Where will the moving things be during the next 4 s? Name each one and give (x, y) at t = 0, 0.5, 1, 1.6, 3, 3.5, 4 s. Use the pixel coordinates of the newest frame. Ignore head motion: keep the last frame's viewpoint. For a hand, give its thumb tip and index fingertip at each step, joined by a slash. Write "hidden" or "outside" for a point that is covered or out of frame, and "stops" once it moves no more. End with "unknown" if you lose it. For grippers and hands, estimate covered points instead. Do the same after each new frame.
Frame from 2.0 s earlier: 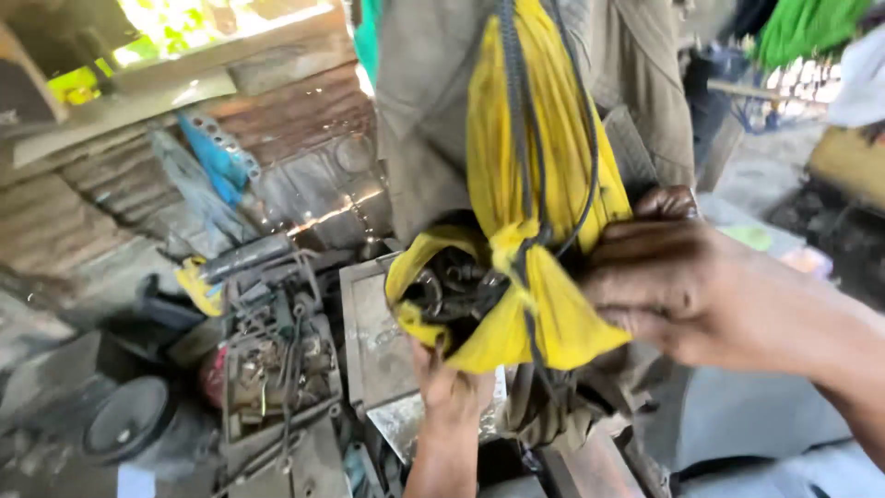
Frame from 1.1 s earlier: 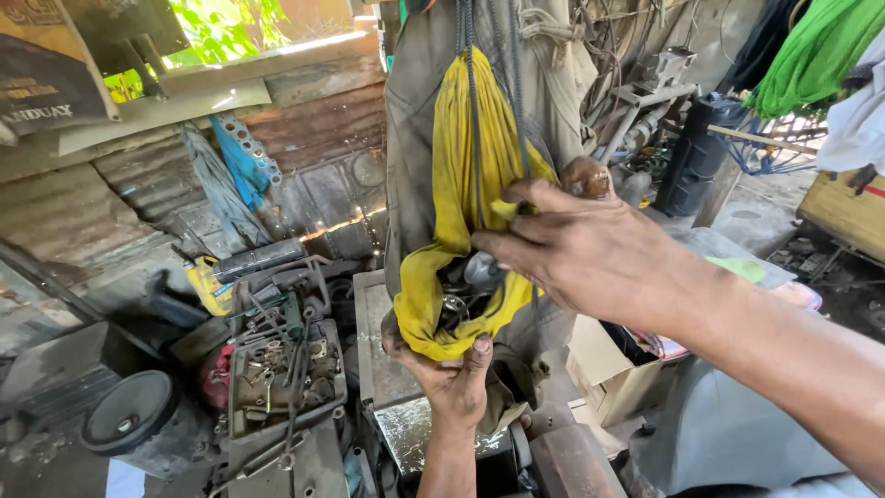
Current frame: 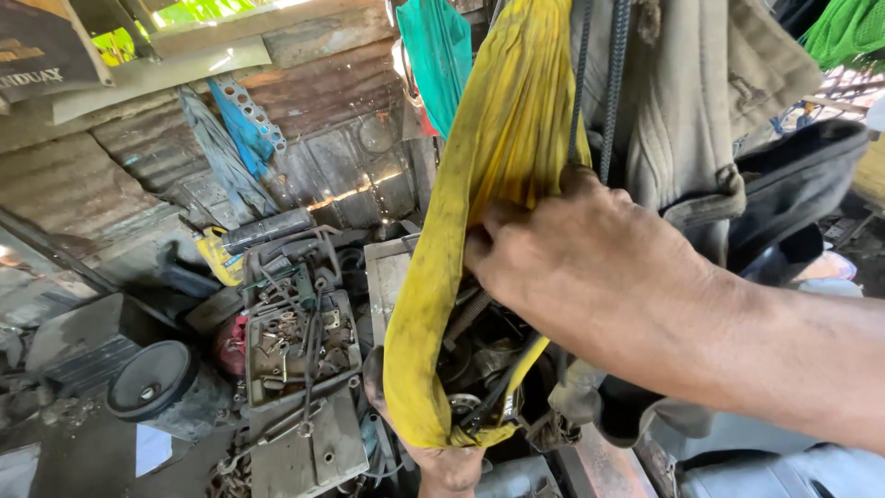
yellow cloth tool bag: (470, 235) (478, 259) (475, 271) (475, 276) (451, 286) hidden hidden
left hand: outside/(400, 452) outside/(354, 475) (437, 471)/(361, 428) (493, 460)/(367, 403) (445, 357)/(414, 348) unknown
right hand: (570, 272)/(526, 265) (554, 304)/(505, 300) (586, 286)/(583, 321) (528, 360)/(489, 359) outside outside outside

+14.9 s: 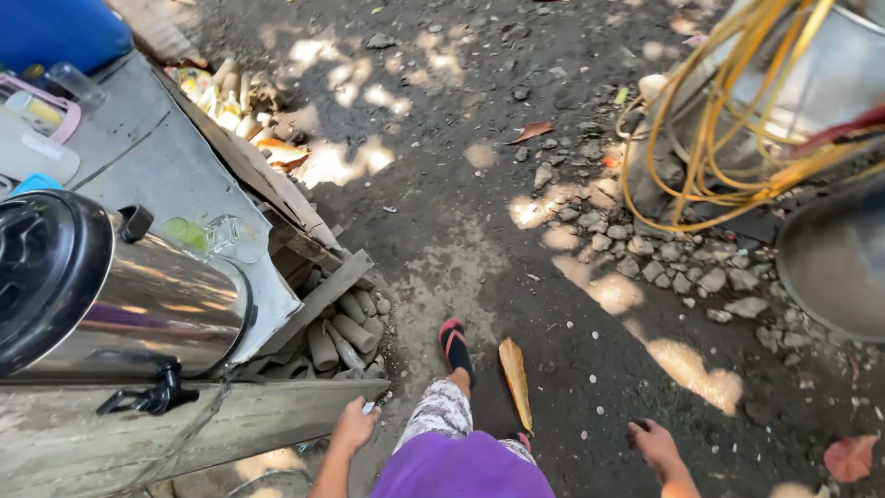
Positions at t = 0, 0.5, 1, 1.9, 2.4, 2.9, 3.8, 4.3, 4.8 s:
small dark metal socket: (637, 427) hidden hidden (192, 125) (155, 179) (196, 144) (381, 353) outside hidden
small silver metal socket: (368, 408) (398, 254) (349, 275) (354, 294) hidden hidden hidden hidden hidden
left hand: (381, 405)/(363, 395) (404, 254)/(401, 260) (352, 275)/(352, 277) (345, 283)/(355, 296) unknown

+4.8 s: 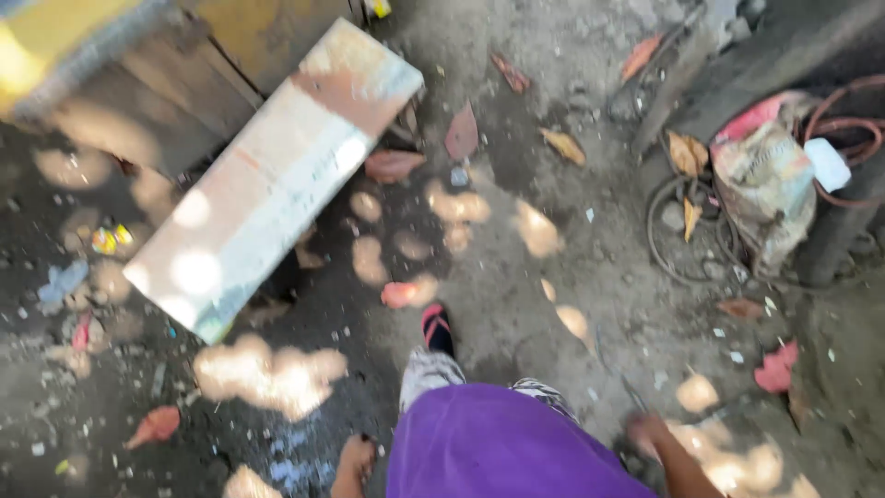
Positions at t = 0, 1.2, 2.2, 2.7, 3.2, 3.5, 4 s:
small dark metal socket: hidden outside (552, 33) (557, 16) outside outside hidden
right hand: (616, 416)/(623, 413) outside (552, 14)/(545, 41) outside/(551, 23) outside outside outside

